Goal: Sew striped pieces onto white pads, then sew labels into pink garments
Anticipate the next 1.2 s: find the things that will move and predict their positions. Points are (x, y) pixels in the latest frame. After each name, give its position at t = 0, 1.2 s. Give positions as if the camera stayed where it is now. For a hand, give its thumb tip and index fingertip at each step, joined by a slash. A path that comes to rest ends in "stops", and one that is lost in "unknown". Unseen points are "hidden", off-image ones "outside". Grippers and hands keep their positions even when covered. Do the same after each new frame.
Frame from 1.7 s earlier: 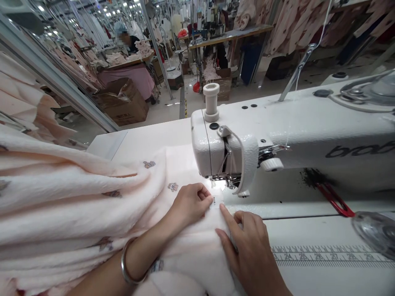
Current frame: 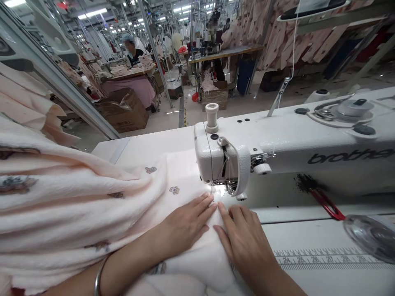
pink bear-print fleece garment: (105, 210) (115, 204)
left hand: (209, 227)/(217, 206) (205, 218)/(213, 201)
right hand: (219, 223)/(219, 204) (216, 214)/(216, 197)

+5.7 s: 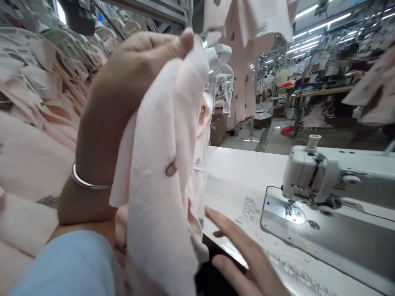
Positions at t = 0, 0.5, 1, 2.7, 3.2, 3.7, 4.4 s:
pink bear-print fleece garment: hidden (218, 158) (193, 167) (194, 155) stops
small white label: hidden hidden hidden hidden (236, 104) (292, 219) (281, 207)
right hand: (216, 254)/(207, 216) (261, 252)/(234, 237) outside unknown

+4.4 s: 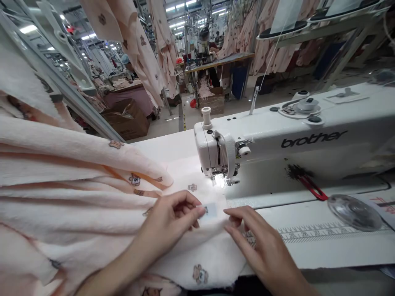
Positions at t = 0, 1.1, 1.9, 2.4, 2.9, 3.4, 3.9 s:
pink bear-print fleece garment: (105, 201) (134, 198) (134, 199) (129, 200) stops
small white label: (210, 211) (218, 196) (218, 196) (220, 197) (220, 197) (216, 188) (213, 185)
left hand: (210, 208)/(204, 214) (217, 194)/(215, 200) (217, 194)/(215, 200) (219, 225)/(223, 203) (218, 226)/(221, 203) (212, 215)/(217, 194) (209, 208)/(213, 191)
right hand: (228, 225)/(224, 218) (226, 215)/(224, 199) (226, 216)/(224, 200) (226, 214)/(224, 200) (227, 215)/(225, 199) (221, 205)/(219, 192) (219, 200)/(217, 188)

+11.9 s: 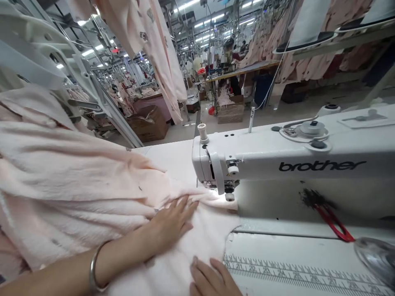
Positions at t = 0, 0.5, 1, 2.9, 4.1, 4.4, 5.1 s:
pink bear-print fleece garment: (105, 193) (107, 196) (103, 196) (69, 190) (69, 190) (115, 199) (134, 195)
small white label: hidden hidden hidden (206, 232) (201, 218) (212, 210) (214, 206)
left hand: (191, 221)/(197, 202) (201, 214)/(201, 196) (198, 187)/(201, 184) (188, 233)/(204, 227) (200, 213)/(197, 217) (212, 205)/(209, 209) (211, 203)/(207, 208)
right hand: (201, 284)/(191, 286) (195, 275)/(191, 280) (226, 247)/(215, 227) (224, 237)/(208, 252) (221, 244)/(218, 236) (222, 241)/(217, 238) (220, 225)/(219, 209)

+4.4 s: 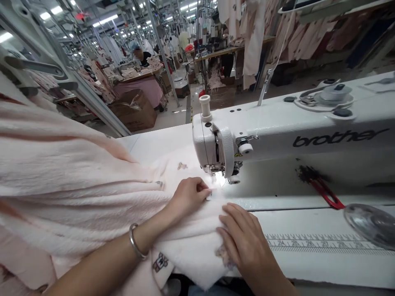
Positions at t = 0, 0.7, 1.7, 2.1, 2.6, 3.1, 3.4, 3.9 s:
pink bear-print fleece garment: (102, 193) (125, 187) (122, 191) (117, 189) (113, 195) (115, 190) (116, 189) (120, 187)
small white label: (212, 194) (214, 190) (212, 189) (215, 189) (215, 190) (213, 189) (213, 188) (209, 182)
left hand: (212, 189)/(209, 193) (210, 187)/(207, 192) (204, 192)/(207, 187) (208, 212)/(216, 195) (206, 212)/(217, 196) (206, 211)/(218, 194) (204, 209)/(216, 192) (201, 201)/(212, 189)
right hand: (225, 223)/(220, 220) (221, 208)/(219, 192) (222, 207)/(219, 193) (223, 207)/(219, 193) (221, 207)/(218, 193) (222, 205)/(217, 190) (220, 202)/(216, 188) (218, 196)/(213, 184)

